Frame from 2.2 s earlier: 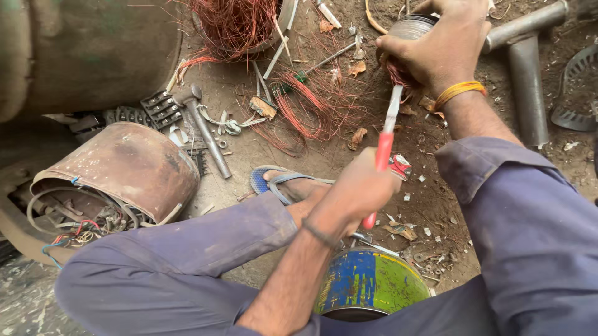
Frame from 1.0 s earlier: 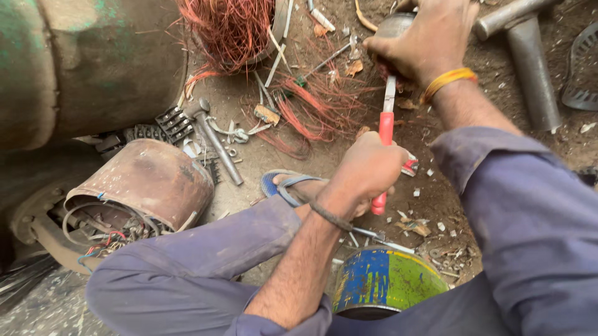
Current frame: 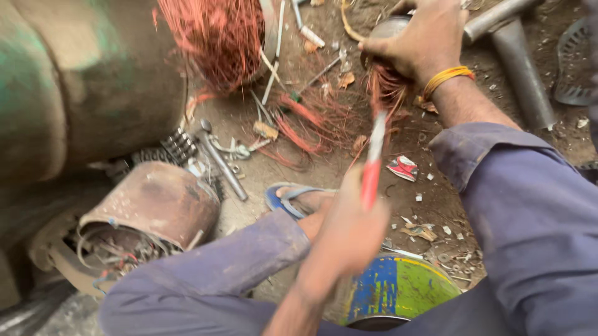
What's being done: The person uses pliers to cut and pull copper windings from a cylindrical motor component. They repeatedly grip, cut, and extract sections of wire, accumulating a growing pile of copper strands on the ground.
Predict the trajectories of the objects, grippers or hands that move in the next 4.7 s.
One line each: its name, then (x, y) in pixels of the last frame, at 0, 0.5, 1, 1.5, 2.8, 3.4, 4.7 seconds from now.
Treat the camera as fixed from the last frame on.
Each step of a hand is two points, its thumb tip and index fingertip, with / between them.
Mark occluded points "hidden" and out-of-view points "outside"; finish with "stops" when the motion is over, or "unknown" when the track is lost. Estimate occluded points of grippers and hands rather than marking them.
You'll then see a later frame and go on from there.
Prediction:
red-handled pliers: (372, 170) (382, 161) (416, 221) (403, 190) stops
bunch of copper wire strands: (385, 89) (384, 87) (384, 87) (381, 89) (384, 86) (378, 83) (364, 160)
left hand: (377, 199)/(368, 171) (384, 183)/(392, 171) (402, 252)/(404, 256) (373, 80)/(377, 84) (372, 88)/(375, 91) (307, 134)/(292, 135) (326, 156)/(335, 160)
right hand: (365, 38)/(408, 12) (365, 51)/(393, 28) (365, 48)/(396, 24) (360, 40)/(390, 20) (363, 39)/(390, 26) (365, 43)/(392, 32) (366, 31)/(405, 26)

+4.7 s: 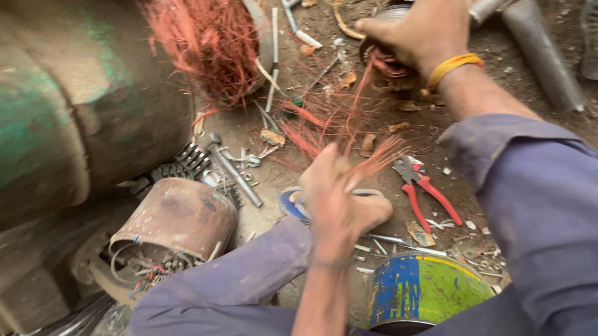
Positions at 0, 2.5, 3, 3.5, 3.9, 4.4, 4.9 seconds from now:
red-handled pliers: (420, 189) (420, 189) (420, 189) (420, 189) (429, 182) (407, 189) (384, 160)
left hand: (332, 162)/(341, 165) (312, 126)/(285, 120) (398, 70)/(385, 67) (390, 78)/(388, 70) (433, 205)/(419, 200) (421, 206)/(415, 212) (406, 174)/(404, 183)

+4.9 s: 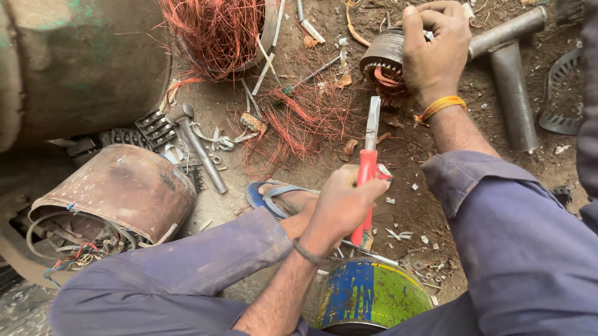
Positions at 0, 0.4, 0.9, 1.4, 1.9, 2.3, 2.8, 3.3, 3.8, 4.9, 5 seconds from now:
red-handled pliers: (367, 166) (374, 149) (374, 149) (368, 234) (379, 162) (366, 163) (351, 161) (363, 221) (364, 176) (360, 161) (360, 162)
cylindrical motor stator: (390, 59) (388, 59) (391, 56) (403, 56) (386, 60) (376, 66) stops
left hand: (384, 183)/(380, 191) (387, 166)/(383, 179) (384, 162)/(385, 177) (380, 232)/(377, 238) (398, 181)/(394, 183) (382, 180)/(385, 181) (377, 152)/(372, 168) (386, 228)/(373, 232) (382, 185)/(382, 187) (377, 166)/(374, 171) (378, 165)/(374, 173)
right hand: (411, 14)/(408, 25) (399, 20)/(405, 31) (377, 44)/(401, 29) (385, 31)/(417, 14) (400, 34)/(393, 36) (391, 53)/(379, 53) (373, 63)/(371, 60) (378, 50)/(380, 47) (387, 54)/(379, 52) (384, 54)/(376, 54) (381, 56)/(376, 56)

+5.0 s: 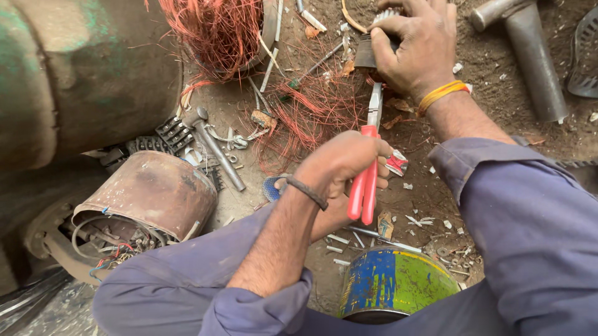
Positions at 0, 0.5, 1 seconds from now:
red-handled pliers: (369, 147) (377, 270) (369, 148)
left hand: (390, 150)/(387, 159) (391, 283)/(381, 292) (387, 156)/(383, 159)
right hand: (385, 35)/(379, 36) (374, 19)/(381, 17) (378, 32)/(379, 31)

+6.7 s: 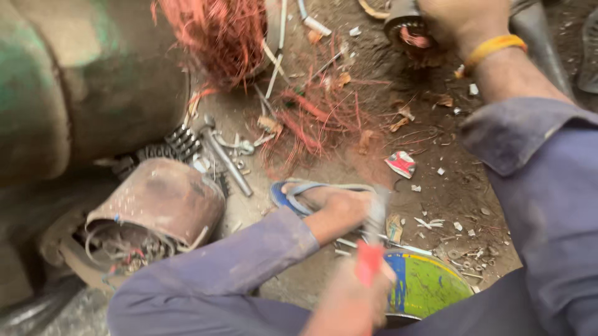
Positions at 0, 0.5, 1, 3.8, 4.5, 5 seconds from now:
red-handled pliers: (370, 254) (390, 135) (388, 151) (443, 208) (462, 185) (462, 185)
left hand: (395, 268)/(386, 275) (397, 159)/(397, 165) (407, 166)/(405, 167) (432, 224)/(444, 211) (380, 70)/(389, 72) (291, 135)/(297, 148)

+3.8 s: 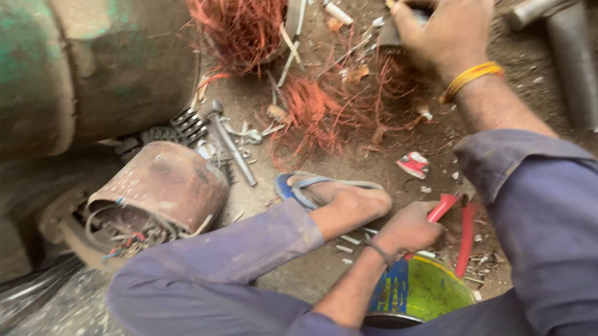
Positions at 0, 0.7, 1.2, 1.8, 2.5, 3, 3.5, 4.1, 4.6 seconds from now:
red-handled pliers: (456, 213) (478, 191) (478, 191) (478, 191) (478, 191) (498, 186) (451, 192) (419, 199) (380, 136)
cylindrical motor stator: (402, 33) (407, 36) (404, 37) (405, 39) (408, 34) (420, 39) (421, 49) (422, 49) (426, 43)
left hand: (441, 227)/(453, 214) (401, 64)/(410, 67) (303, 127)/(307, 140) (410, 68)/(413, 66) (405, 97)/(394, 97) (474, 201)/(466, 194) (467, 227)/(460, 216) (426, 245)/(413, 249) (396, 175)/(386, 168)
right hand: (400, 11)/(410, 7) (424, 19)/(420, 14) (418, 9)/(419, 7) (435, 19)/(421, 8) (433, 7)/outside (414, 17)/outside outside/(424, 4) (417, 27)/outside (421, 20)/outside

